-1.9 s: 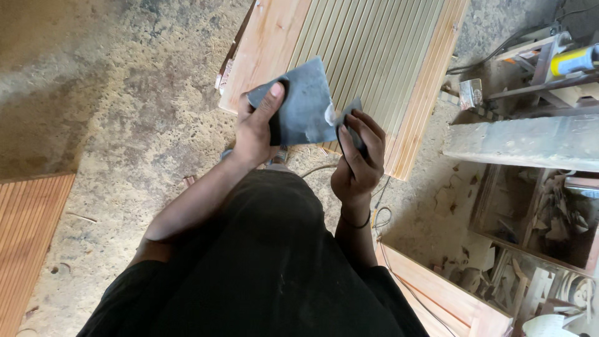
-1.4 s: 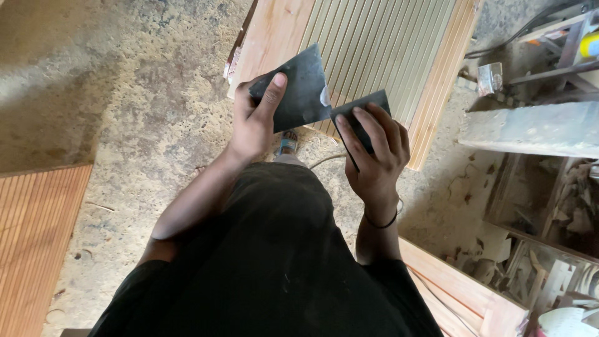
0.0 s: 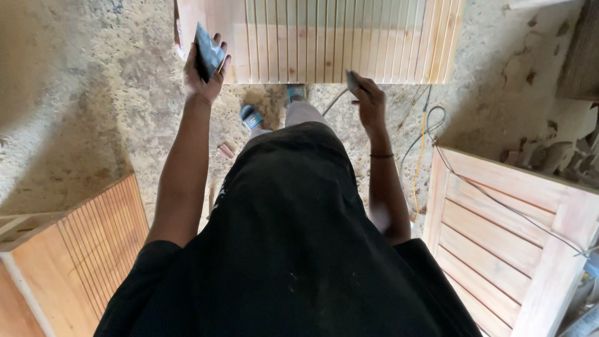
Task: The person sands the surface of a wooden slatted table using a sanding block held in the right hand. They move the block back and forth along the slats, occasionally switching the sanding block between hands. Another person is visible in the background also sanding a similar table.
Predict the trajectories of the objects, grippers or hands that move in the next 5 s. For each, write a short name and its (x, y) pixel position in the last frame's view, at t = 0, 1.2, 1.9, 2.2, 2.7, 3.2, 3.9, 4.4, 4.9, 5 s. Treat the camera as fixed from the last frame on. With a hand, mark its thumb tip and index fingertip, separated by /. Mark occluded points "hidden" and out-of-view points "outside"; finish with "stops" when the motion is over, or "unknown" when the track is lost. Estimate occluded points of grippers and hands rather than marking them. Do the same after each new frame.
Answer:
wide metal scraper with putty smear: (208, 52) (258, 191) (262, 181) (263, 177) (258, 175) (250, 174) (256, 174) (251, 172) stops
dark metal scraper: (354, 83) (310, 38) (311, 38) (310, 37) (309, 39) (306, 48) (299, 34) (300, 36) (292, 37) (290, 36)
left hand: (190, 43)/(206, 31) (252, 197)/(245, 185) (255, 188)/(249, 176) (255, 185)/(251, 172) (250, 182)/(246, 170) (242, 183)/(239, 170) (248, 183)/(245, 170) (243, 181)/(239, 168) stops
right hand: (357, 87)/(352, 71) (321, 56)/(305, 53) (322, 57)/(304, 54) (321, 57)/(303, 53) (318, 50)/(304, 48) (315, 57)/(300, 56) (310, 51)/(293, 51) (305, 46)/(291, 46) (303, 48)/(286, 51) (302, 48)/(284, 51)

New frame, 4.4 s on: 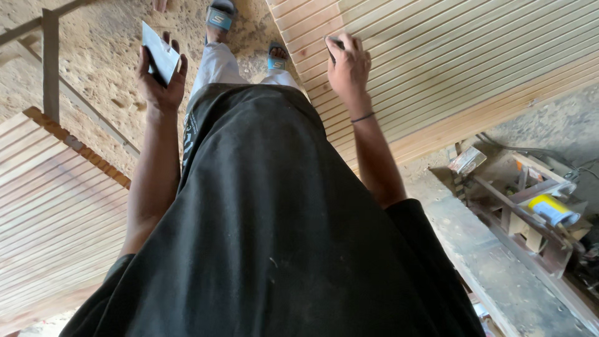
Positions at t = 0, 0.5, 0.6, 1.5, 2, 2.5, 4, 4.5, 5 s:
wide metal scraper with putty smear: (160, 54) (158, 53) (158, 54) (157, 56) (156, 53) (170, 25) (268, 124) (325, 138) (353, 57)
dark metal scraper: (336, 46) (332, 38) (332, 35) (327, 36) (333, 18) (330, 17) (317, 160) (355, 184) (354, 172)
left hand: (140, 49)/(153, 34) (138, 48)/(154, 33) (137, 48)/(153, 34) (136, 52)/(149, 36) (134, 48)/(147, 34) (142, 12)/(162, 2) (298, 114)/(295, 116) (349, 127)/(347, 128) (369, 30)/(381, 38)
right hand: (329, 56)/(324, 39) (327, 55)/(317, 37) (327, 53)/(316, 34) (322, 46)/(317, 32) (328, 38)/(316, 18) (327, 30)/(326, 20) (327, 143)/(347, 153) (368, 169)/(376, 178) (366, 161)/(369, 171)

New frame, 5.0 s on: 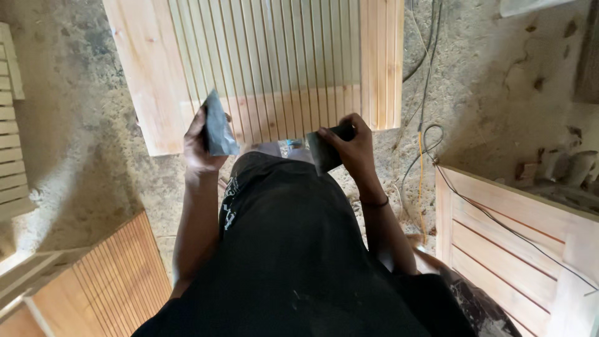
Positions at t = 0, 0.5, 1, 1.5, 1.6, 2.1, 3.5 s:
wide metal scraper with putty smear: (218, 126) (165, 43) (165, 23) (164, 24) (166, 22) (167, 20) (166, 13)
dark metal scraper: (329, 147) (369, 62) outside outside outside outside outside
left hand: (197, 113)/(211, 100) (148, 38)/(161, 27) (153, 9)/(164, 4) (153, 9)/(164, 5) (153, 8)/(164, 4) (155, 4)/(166, 0) outside
right hand: (321, 133)/(339, 130) (364, 64)/(369, 57) outside outside outside outside outside

